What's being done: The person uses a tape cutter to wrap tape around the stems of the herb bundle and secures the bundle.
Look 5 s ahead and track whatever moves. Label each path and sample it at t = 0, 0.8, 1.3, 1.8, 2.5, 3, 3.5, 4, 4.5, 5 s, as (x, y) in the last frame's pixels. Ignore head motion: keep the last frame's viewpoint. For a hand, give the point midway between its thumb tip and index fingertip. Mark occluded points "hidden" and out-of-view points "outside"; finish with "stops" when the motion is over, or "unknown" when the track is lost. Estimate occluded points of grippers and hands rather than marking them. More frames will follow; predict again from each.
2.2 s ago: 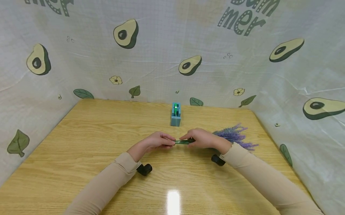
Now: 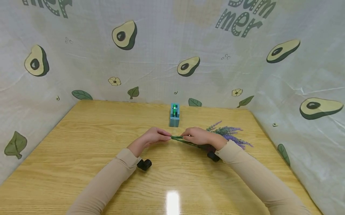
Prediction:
purple lavender herb bundle: (217, 137) (216, 134) (215, 135) (215, 134) (214, 131) (214, 130) (213, 129) (213, 130) (213, 128) (210, 127)
left hand: (171, 138) (171, 137) (170, 135) (172, 135) (171, 131) (171, 130) (171, 128) (172, 125) stops
right hand: (182, 139) (183, 140) (184, 140) (186, 138) (183, 135) (181, 133) (182, 132) (183, 132) (184, 129) (182, 128)

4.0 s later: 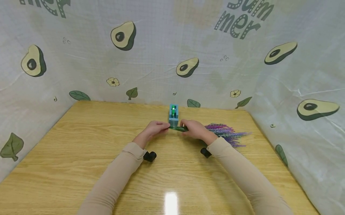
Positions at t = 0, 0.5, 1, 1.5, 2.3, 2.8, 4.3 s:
purple lavender herb bundle: (212, 131) (211, 129) (209, 128) (208, 126) (207, 126) (207, 128) (209, 138)
left hand: (170, 126) (170, 126) (170, 126) (170, 122) (173, 121) (172, 122) (167, 137)
right hand: (182, 133) (183, 130) (181, 129) (181, 128) (181, 128) (180, 129) (180, 141)

